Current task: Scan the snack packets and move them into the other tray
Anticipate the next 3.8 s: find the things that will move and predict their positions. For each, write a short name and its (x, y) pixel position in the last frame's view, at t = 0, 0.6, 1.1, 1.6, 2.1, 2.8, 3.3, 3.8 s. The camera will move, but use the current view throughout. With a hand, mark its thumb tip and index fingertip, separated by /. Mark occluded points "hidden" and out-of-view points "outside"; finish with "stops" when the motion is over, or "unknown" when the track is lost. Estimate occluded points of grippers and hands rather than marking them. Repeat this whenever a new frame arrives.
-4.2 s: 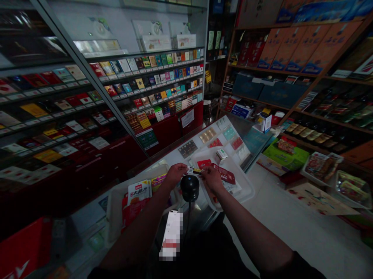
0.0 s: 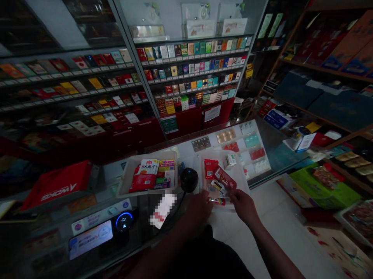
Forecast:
purple candy stick: (163, 185) hidden hidden hidden (163, 179) (180, 163) (188, 162) (197, 164)
right hand: (231, 194)/(230, 197) (183, 202)/(180, 202) (161, 185)/(162, 182) (159, 186)/(160, 186) (172, 179)/(169, 176) (189, 167)/(190, 159) (202, 161)/(200, 164) (211, 165)/(210, 163)

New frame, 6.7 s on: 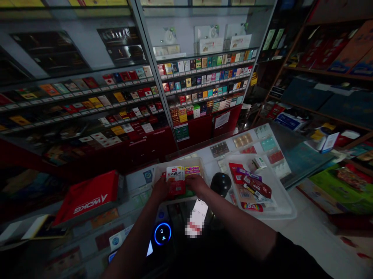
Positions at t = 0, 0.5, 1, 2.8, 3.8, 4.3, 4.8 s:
red and white snack packet: (176, 180) (176, 181) (182, 173) (221, 159) (255, 178) (262, 188) (263, 189)
left hand: (171, 181)/(171, 180) (169, 187)/(168, 184) (175, 176)/(173, 173) (214, 160)/(213, 158) (252, 183)/(250, 179) (263, 192)/(261, 189) unknown

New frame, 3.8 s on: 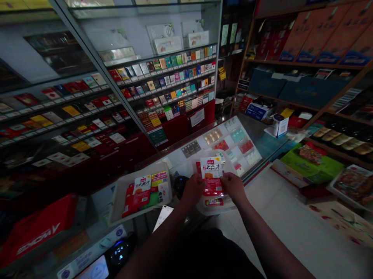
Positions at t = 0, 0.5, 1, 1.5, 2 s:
red and white snack packet: (212, 176) (221, 184) (222, 185) stops
left hand: (204, 183)/(204, 179) (217, 190)/(217, 187) unknown
right hand: (223, 177)/(221, 178) (228, 183)/(229, 182) (225, 183)/(227, 182) (183, 190)/(182, 190) (149, 200)/(147, 201)

